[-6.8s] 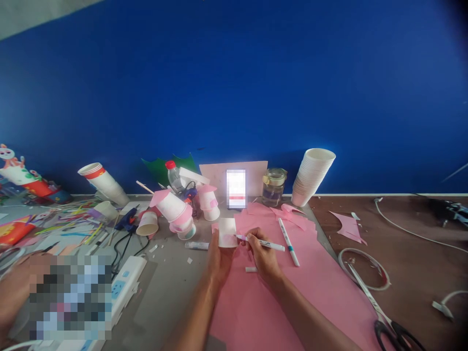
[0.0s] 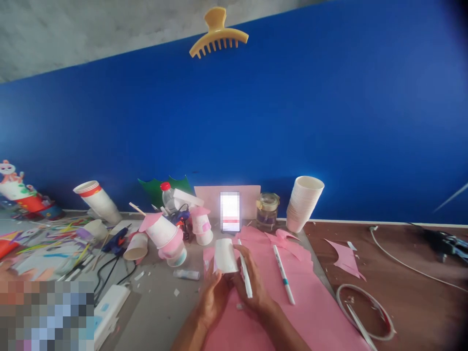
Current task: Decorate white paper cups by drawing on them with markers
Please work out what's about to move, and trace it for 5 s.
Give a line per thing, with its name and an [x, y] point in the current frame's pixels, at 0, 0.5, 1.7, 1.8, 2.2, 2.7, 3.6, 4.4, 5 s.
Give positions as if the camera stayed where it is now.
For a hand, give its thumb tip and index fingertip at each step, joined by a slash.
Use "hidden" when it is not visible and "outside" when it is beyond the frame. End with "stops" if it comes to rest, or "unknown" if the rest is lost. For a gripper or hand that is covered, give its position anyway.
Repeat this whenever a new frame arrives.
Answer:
white marker with pink tip: [245, 272] [265, 261] [260, 257] [260, 258] [260, 258] [259, 259] [260, 260] [257, 259] [261, 256]
left hand: [221, 267]/[226, 248] [226, 267]/[225, 252] [237, 273]/[235, 253] [237, 273]/[235, 253] [237, 274]/[234, 253] [237, 273]/[232, 251] [234, 270]/[230, 253] [231, 269]/[230, 254] [230, 268]/[230, 256]
right hand: [237, 271]/[234, 248] [260, 250]/[249, 244] [245, 254]/[244, 261] [245, 254]/[244, 261] [245, 254]/[243, 259] [244, 254]/[242, 257] [245, 253]/[243, 257] [245, 254]/[242, 260] [248, 250]/[247, 257]

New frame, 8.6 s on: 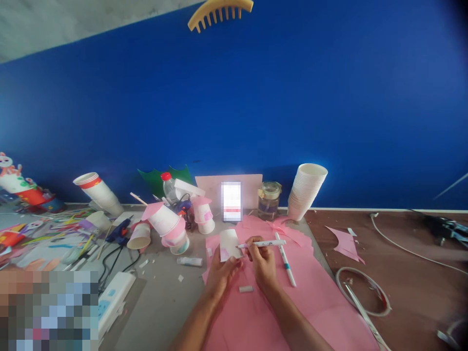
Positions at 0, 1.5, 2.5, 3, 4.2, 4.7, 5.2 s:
white paper cup with pink drawing: [230, 245] [228, 243] [225, 240] [224, 241] [236, 252] [234, 255] [234, 255]
white marker with pink tip: [263, 244] [260, 252] [261, 260] [264, 285] [276, 279] [276, 291] [281, 293]
translucent cap of pink marker: [246, 289] [246, 289] [246, 289] [246, 289] [262, 265] [259, 269] [252, 274]
left hand: [235, 255]/[230, 240] [227, 252]/[227, 239] [222, 251]/[225, 241] [224, 253]/[223, 242] [231, 265]/[228, 243] [257, 281]/[259, 272] [254, 275]/[261, 279]
right hand: [248, 242]/[248, 247] [252, 240]/[251, 232] [248, 253]/[246, 243] [256, 281]/[249, 264] [264, 269]/[265, 257] [262, 277]/[261, 264] [270, 279]/[266, 263]

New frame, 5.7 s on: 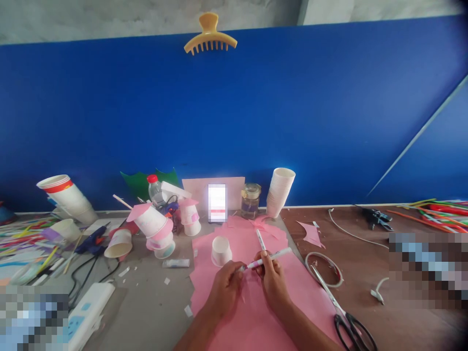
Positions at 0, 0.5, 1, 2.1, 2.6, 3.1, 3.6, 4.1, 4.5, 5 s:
white marker with pink tip: [267, 258] [265, 261] [260, 260] [263, 264] [264, 260] [245, 246] [249, 259] stops
white marker with teal band: [263, 248] [263, 248] [263, 248] [263, 248] [263, 248] [263, 248] [266, 243] [227, 274] [228, 272] [228, 270]
translucent cap of pink marker: [242, 269] [247, 270] [246, 273] [250, 281] [252, 281] [237, 261] [241, 273] hidden hidden hidden
left hand: [243, 270]/[248, 269] [245, 273]/[252, 277] [246, 275]/[252, 280] [242, 292]/[245, 270] [244, 293]/[249, 273] [232, 270]/[232, 255] [240, 276]/[245, 263] [227, 276]/[236, 271] [229, 277]/[240, 280] [227, 265]/[235, 277]
right hand: [263, 250]/[256, 263] [254, 256]/[252, 270] [252, 255]/[245, 267] [251, 264]/[242, 272] [249, 266]/[242, 278] [258, 258]/[256, 246] [268, 248]/[266, 239] [236, 290]/[228, 278] [236, 283]/[234, 301] [240, 277]/[235, 305]

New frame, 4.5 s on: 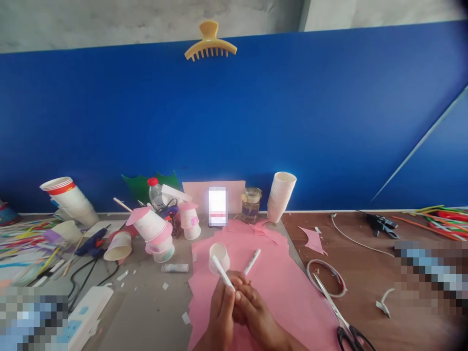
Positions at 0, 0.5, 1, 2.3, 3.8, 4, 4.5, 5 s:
white paper cup with pink drawing: [219, 257] [219, 257] [219, 257] [219, 257] [222, 257] [223, 257] [227, 255] [230, 268]
white marker with teal band: [226, 279] [226, 277] [223, 271] [229, 276] [248, 260] [247, 260] [249, 264] [247, 267]
translucent cap of teal marker: hidden [237, 303] [238, 302] [255, 254] stops
left hand: [228, 284]/[239, 288] [226, 272]/[234, 285] [224, 269]/[231, 282] [228, 274]/[236, 293] [218, 274]/[211, 243] unknown
right hand: [234, 291]/[232, 310] [238, 285]/[233, 314] [238, 289]/[235, 314] [261, 258]/[258, 266] [243, 268]/[238, 254] [242, 271]/[236, 254] [242, 277]/[238, 257] [243, 284]/[236, 262]

